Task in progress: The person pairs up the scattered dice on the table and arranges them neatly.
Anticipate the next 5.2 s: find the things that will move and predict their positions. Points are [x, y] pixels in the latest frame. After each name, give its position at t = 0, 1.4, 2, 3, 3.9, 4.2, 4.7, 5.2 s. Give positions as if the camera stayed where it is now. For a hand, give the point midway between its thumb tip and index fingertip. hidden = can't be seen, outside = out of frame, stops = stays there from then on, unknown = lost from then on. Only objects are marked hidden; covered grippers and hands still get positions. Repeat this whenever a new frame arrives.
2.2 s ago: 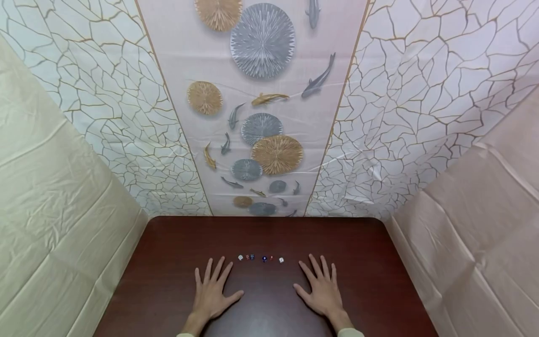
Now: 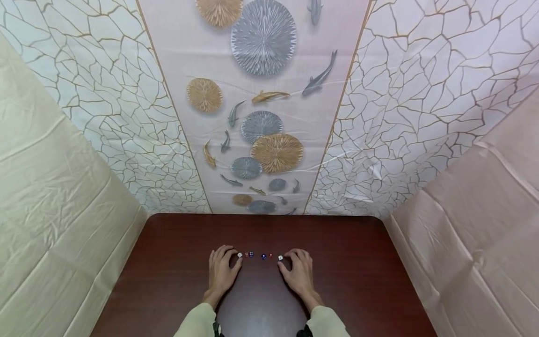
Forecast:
white die: [280, 257] [281, 258] [277, 270] [274, 289] stops
white die: [240, 255] [240, 255] [240, 255] [240, 255] [239, 254] [237, 254] [237, 257] [245, 272]
left hand: [245, 254] [246, 254] [246, 254] [246, 254] [245, 253] [243, 254] [244, 257] [252, 271]
right hand: [287, 259] [286, 258] [282, 269] [279, 289] stops

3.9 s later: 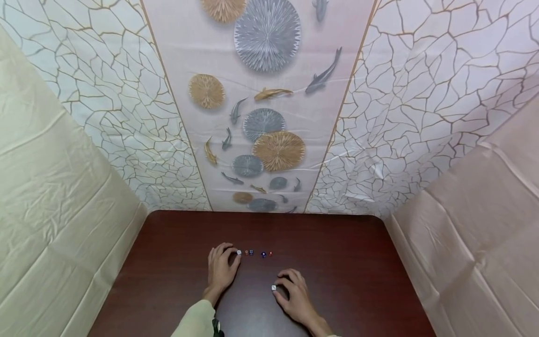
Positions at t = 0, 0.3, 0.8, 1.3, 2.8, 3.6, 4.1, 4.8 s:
white die: [239, 252] [237, 252] [238, 256] [246, 270] [270, 288] stops
left hand: [245, 252] [244, 252] [244, 255] [252, 269] [275, 287] stops

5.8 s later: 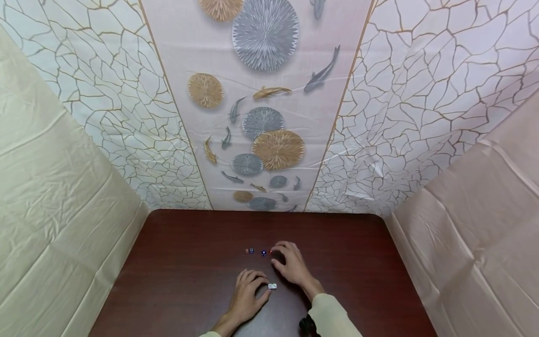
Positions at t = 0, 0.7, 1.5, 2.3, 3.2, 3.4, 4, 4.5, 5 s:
blue die: [264, 253] [265, 252] [265, 253] [274, 259] [275, 271] stops
right hand: [277, 253] [270, 250] [270, 251] [279, 257] [280, 271] stops

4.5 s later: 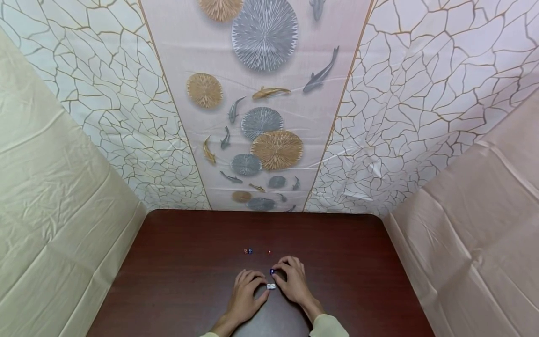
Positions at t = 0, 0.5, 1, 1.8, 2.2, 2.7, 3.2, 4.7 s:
blue die: [250, 251] [250, 251] [250, 251] [250, 251] [250, 251] [250, 251] [249, 250] [255, 263]
left hand: [274, 285] [274, 286] [274, 285] [256, 254] [256, 249] [256, 250] [256, 251] [262, 262]

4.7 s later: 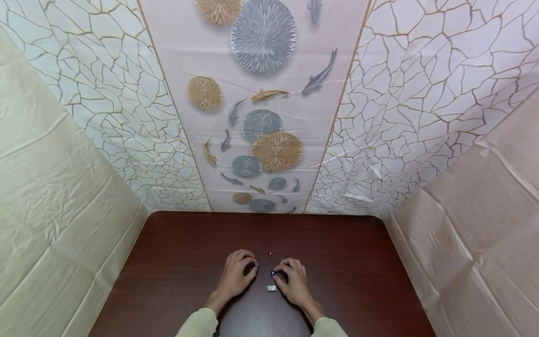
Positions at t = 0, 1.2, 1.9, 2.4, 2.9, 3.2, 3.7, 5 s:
blue die: [256, 264] [269, 272] stops
left hand: [263, 264] [275, 271] stops
right hand: [279, 273] [279, 273] [279, 272] [279, 273] [279, 272] [282, 267] [280, 255] [279, 255]

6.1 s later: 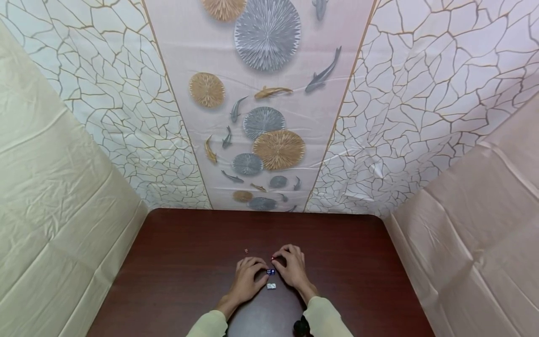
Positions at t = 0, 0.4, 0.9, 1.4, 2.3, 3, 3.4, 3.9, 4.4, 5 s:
small red die: [246, 250] [246, 250] [246, 250] [246, 251] [248, 252] [261, 256] [267, 258] stops
left hand: [274, 271] [272, 268] [254, 252] [252, 249] [254, 251] [267, 255] [272, 258] stops

